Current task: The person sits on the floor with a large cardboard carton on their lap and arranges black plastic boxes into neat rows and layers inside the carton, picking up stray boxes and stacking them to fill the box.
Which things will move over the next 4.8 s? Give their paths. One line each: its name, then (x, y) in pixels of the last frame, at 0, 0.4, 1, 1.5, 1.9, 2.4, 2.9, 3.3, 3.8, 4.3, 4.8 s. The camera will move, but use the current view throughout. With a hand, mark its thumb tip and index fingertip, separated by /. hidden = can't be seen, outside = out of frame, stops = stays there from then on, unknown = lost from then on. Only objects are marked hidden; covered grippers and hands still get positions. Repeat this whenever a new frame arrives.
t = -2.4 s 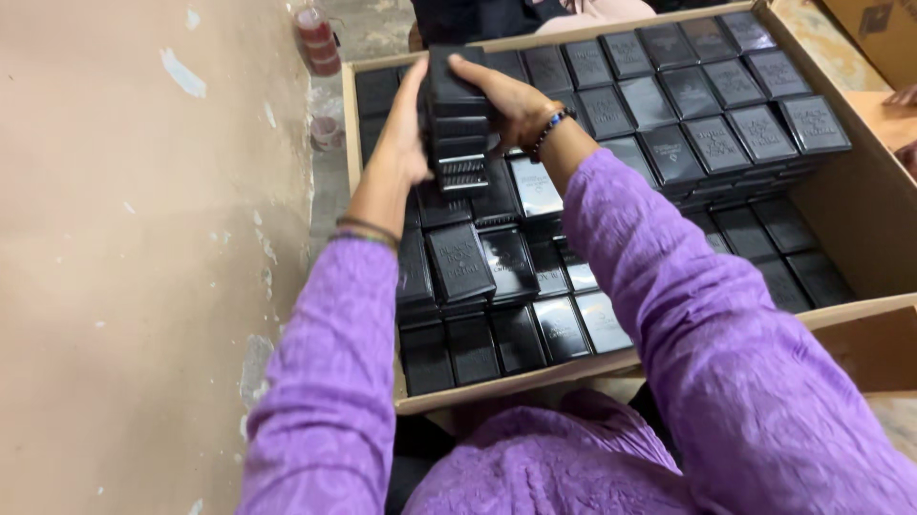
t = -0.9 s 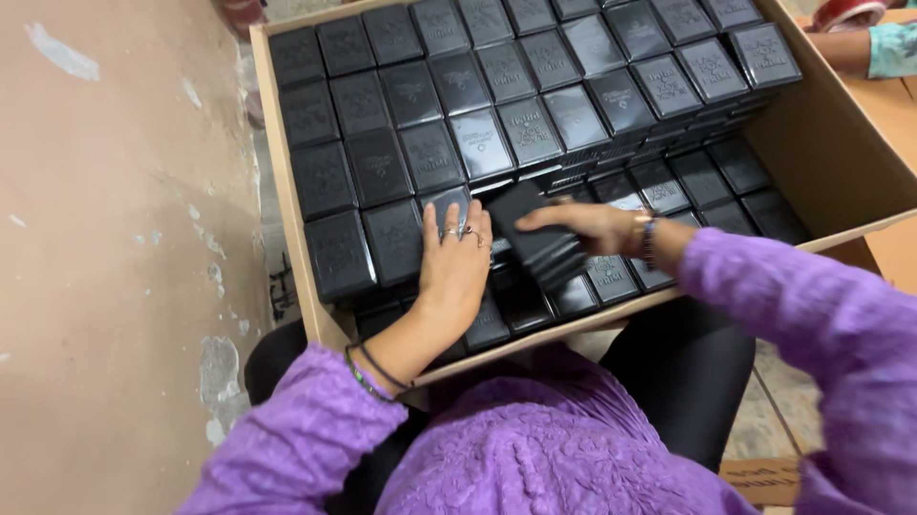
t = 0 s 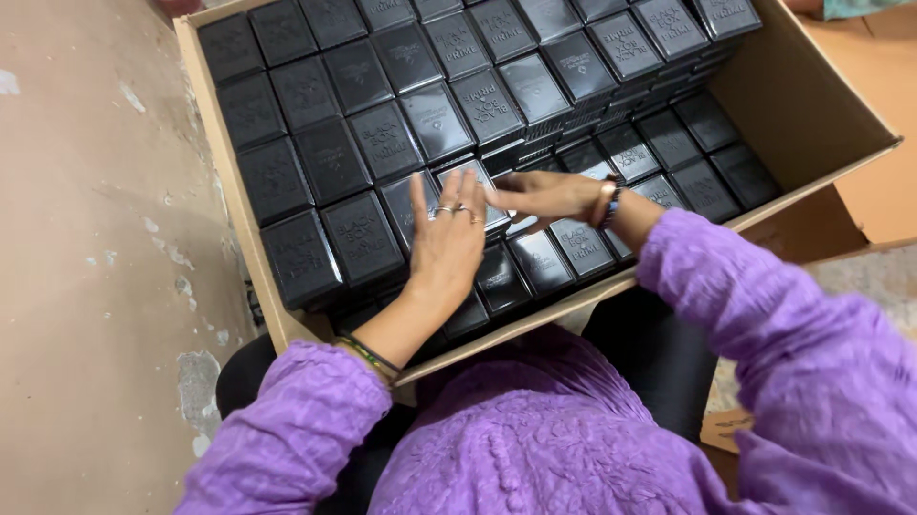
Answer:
stack of black plastic boxes: hidden hidden hidden hidden hidden (348, 41) (348, 41) (509, 57) (545, 176) (541, 171) (536, 184)
left hand: (471, 243)/(475, 184) (482, 228)/(488, 184) (477, 232)/(482, 184) (488, 263)/(482, 194) (490, 262)/(482, 193) (464, 173)/(460, 164) outside/(343, 25) (501, 44)/(508, 56) (548, 152)/(553, 182) (599, 260)/(590, 278) (573, 274)/(564, 229)
right hand: (496, 207)/(505, 192) (523, 283)/(516, 242) (477, 92)/(484, 59) (454, 171)/(448, 136) (450, 188)/(444, 160) (507, 69)/(506, 58) outside/(373, 7) (521, 49)/(494, 64) (547, 152)/(533, 170) (554, 148)/(562, 154) (510, 151)/(536, 136)

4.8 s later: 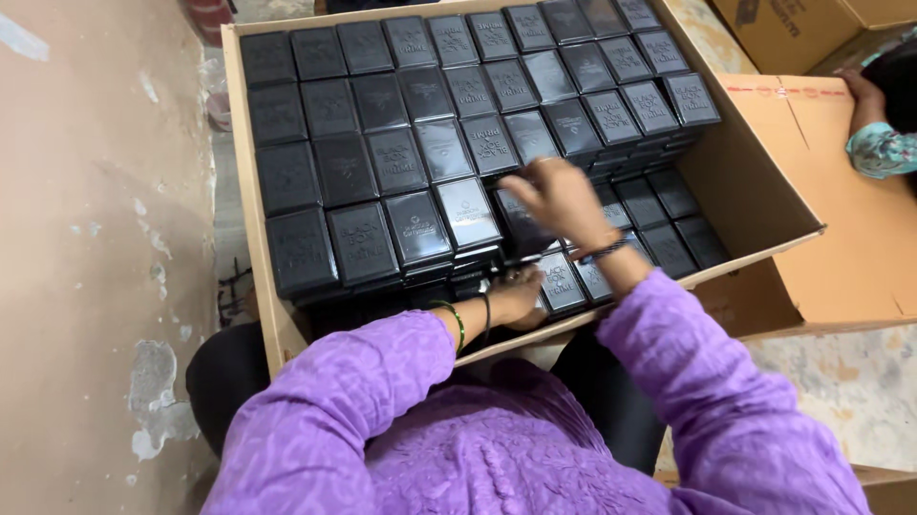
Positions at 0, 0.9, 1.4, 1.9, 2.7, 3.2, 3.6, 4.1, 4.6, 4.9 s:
left hand: (545, 315)/(541, 273) (530, 293)/(524, 260) (531, 315)/(539, 291) (540, 311)/(550, 279) (499, 268)/(510, 209) (487, 255)/(480, 188) (485, 261)/(481, 199) (493, 247)/(476, 189) (387, 149)/(362, 133) (376, 122)/(364, 122)
right hand: (504, 190)/(527, 181) (504, 200)/(524, 188) (472, 150)/(476, 135) (495, 101)/(502, 97) (476, 123)/(483, 120) (455, 156)/(458, 153) (447, 174)/(450, 170) (452, 167)/(454, 161) (530, 64)/(535, 58) (413, 105)/(441, 24)

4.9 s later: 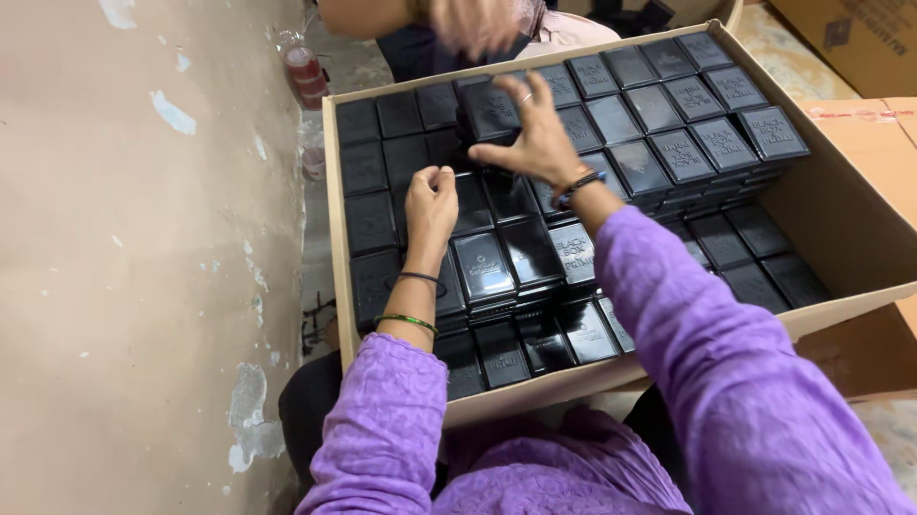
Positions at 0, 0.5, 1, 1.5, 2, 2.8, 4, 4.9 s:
black plastic box: (487, 107) (560, 120) (579, 249) stops
stack of black plastic boxes: (484, 147) (484, 147) (484, 147) (483, 122) (481, 131) (409, 152) (696, 248) (619, 244)
left hand: (446, 169)/(435, 170) (455, 159)/(444, 156) (415, 154)/(412, 161) (442, 159)/(451, 166) (465, 164)/(471, 171) (395, 143)/(405, 141) (594, 333)/(591, 247) (571, 342)/(582, 265)
right hand: (479, 153)/(506, 81) (546, 178)/(573, 124) (574, 218)/(588, 161) (489, 161)/(511, 99) (495, 167)/(518, 98) (520, 173)/(529, 135) (676, 231)/(677, 228) (628, 257)/(640, 219)

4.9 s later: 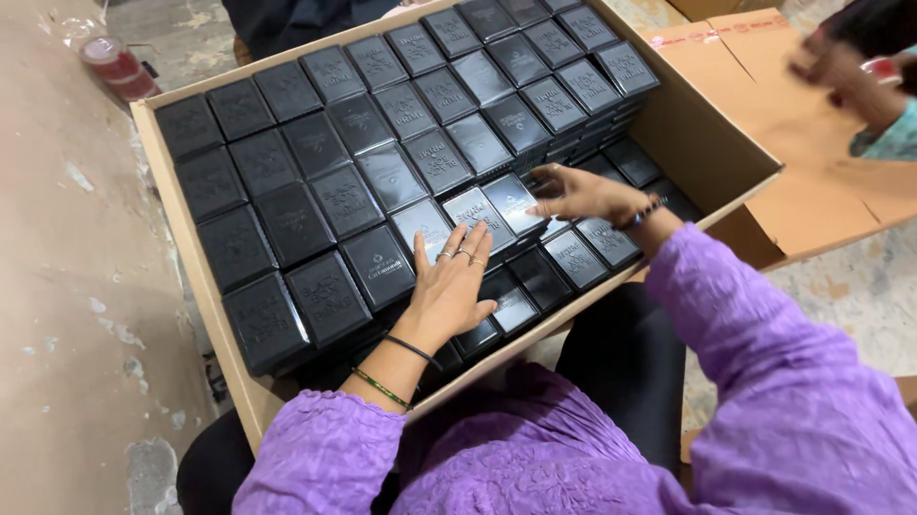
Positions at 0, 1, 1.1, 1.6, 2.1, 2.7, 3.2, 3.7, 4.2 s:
stack of black plastic boxes: (513, 205) (512, 226) stops
black plastic box: hidden hidden hidden (380, 75) (506, 54) (512, 191) stops
stack of black plastic boxes: hidden hidden hidden (388, 132) (388, 132) (388, 132) (345, 171) (366, 164) (518, 163)
left hand: (492, 311)/(485, 233) (370, 174)/(328, 136) (300, 158)/(240, 132) (295, 153)/(283, 156) (317, 152)/(301, 151) (322, 156)/(329, 180) (310, 141)/(342, 133) (403, 196)/(327, 143) (503, 246)/(439, 160)
right hand: (526, 214)/(531, 173) (419, 236)/(413, 211) (385, 285)/(378, 260) (406, 143)/(426, 85) (507, 110)/(527, 78) (478, 114)/(476, 116) (346, 188)/(352, 109) (381, 227)/(390, 107) (525, 214)/(542, 93)

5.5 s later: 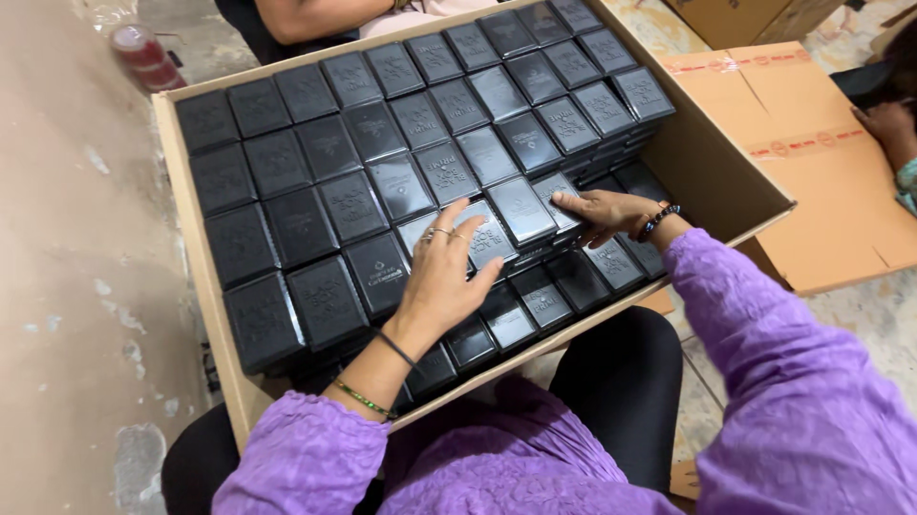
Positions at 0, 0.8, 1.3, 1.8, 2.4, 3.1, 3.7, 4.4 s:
black plastic box: hidden (398, 92) (367, 99) (566, 187) stops
stack of black plastic boxes: hidden (370, 169) (370, 169) (370, 169) (343, 155) (371, 186) (657, 196) (594, 185)
left hand: (496, 262)/(478, 218) (337, 160)/(315, 161) (292, 166)/(288, 166) (315, 173)/(315, 170) (312, 158)/(349, 172) (388, 198)/(324, 127) (446, 213)/(405, 177) (427, 212)/(392, 178)
right hand: (559, 194)/(566, 217) (583, 175)/(580, 164) (356, 142)/(377, 86) (573, 208)/(585, 185) (352, 155)/(353, 144) (393, 241)/(397, 114) (649, 191)/(647, 167) (588, 169)/(587, 197)

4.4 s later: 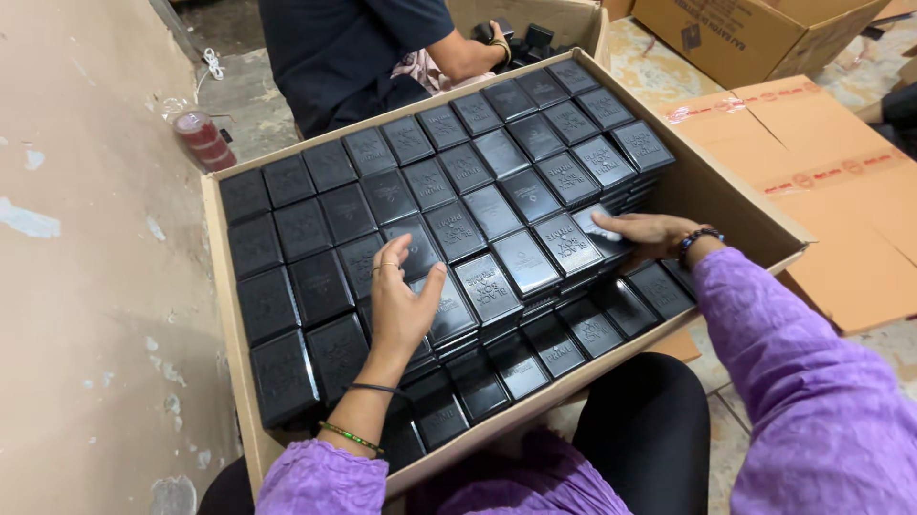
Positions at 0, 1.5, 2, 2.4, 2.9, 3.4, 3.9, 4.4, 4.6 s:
stack of black plastic boxes: (603, 232) (562, 246) stops
small stack of black plastic boxes: hidden hidden (445, 168) (445, 168) (540, 156) (606, 208) (604, 228) stops
small stack of black plastic boxes: hidden hidden (434, 213) (434, 213) (434, 213) (434, 213) (427, 198) (347, 196) (327, 209)
small stack of black plastic boxes: hidden hidden hidden hidden (360, 229) (360, 229) (340, 228) (273, 239) (289, 240)
left hand: (440, 266)/(406, 236) (369, 234)/(376, 232) (299, 227)/(302, 225) (349, 224)/(358, 224) (325, 232)/(322, 228) (332, 231)/(325, 229) (333, 218)/(318, 217) (250, 226)/(253, 225) (259, 211)/(253, 223)
right hand: (599, 216)/(602, 241) (394, 237)/(390, 209) (533, 162)/(531, 155) (445, 196)/(479, 132) (544, 202)/(567, 160) (591, 242)/(625, 210) (418, 221)/(436, 165) (352, 214)/(375, 171) (343, 227)/(358, 181)

